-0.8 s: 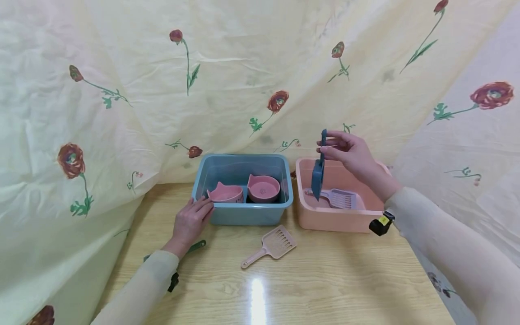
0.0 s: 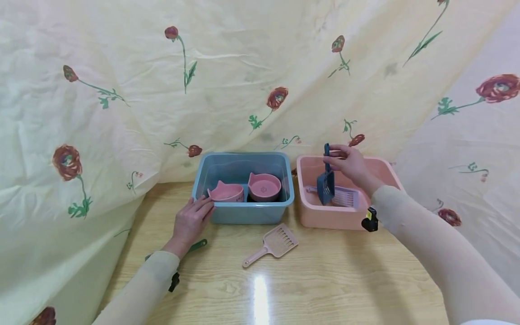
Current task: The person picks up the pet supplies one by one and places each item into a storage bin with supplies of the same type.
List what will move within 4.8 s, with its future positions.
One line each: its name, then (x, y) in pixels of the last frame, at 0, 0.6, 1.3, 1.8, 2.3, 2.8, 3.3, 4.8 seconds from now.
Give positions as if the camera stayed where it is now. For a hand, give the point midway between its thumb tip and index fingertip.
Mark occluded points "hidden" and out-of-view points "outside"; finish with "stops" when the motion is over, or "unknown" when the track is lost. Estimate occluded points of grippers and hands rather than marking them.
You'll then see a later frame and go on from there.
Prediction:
dark blue litter scoop: (327, 181) (329, 186) (318, 199) stops
right hand: (334, 153) (335, 162) (334, 172) (345, 189) (347, 198) (313, 219) (281, 241) (262, 255)

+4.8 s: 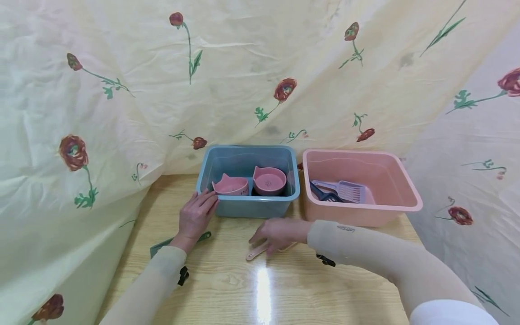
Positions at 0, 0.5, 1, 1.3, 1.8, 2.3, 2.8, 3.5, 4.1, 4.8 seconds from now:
pink litter scoop: (272, 244) (272, 241) (273, 238) (276, 238) (279, 239) (270, 266) (269, 270) (270, 246) (301, 203) (343, 177)
right hand: (266, 250) (266, 254) (266, 257) (271, 260) (274, 266) (274, 271) (271, 276) (270, 236) (306, 179) (352, 148)

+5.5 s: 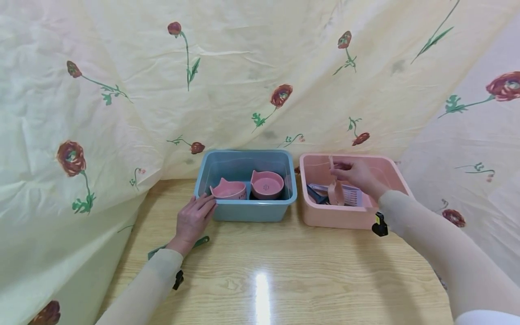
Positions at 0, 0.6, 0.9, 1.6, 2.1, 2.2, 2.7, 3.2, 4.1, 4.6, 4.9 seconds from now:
pink litter scoop: (335, 188) (325, 198) stops
dark green litter scoop: (174, 250) (174, 250) (174, 250) (174, 250) (174, 250) (174, 250) (174, 250) (174, 250) (176, 256) (179, 253) (186, 246)
left hand: (225, 204) (226, 202) (225, 205) (212, 199) (197, 216) (196, 219) (191, 239) (195, 244) (205, 245) (208, 249) (214, 251)
right hand: (338, 169) (344, 176) (352, 181) (382, 198) (386, 206) stops

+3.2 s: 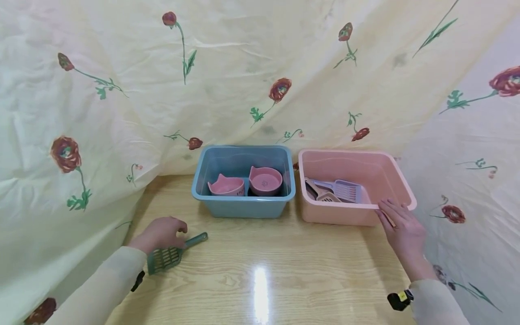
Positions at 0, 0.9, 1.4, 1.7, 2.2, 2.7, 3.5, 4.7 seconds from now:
dark green litter scoop: (171, 254) (173, 253) (175, 250) (182, 243) (197, 241) (222, 233) (263, 206) (327, 176)
left hand: (193, 240) (203, 241) (207, 245) (212, 248) (224, 242) (245, 224) (278, 179) (340, 150)

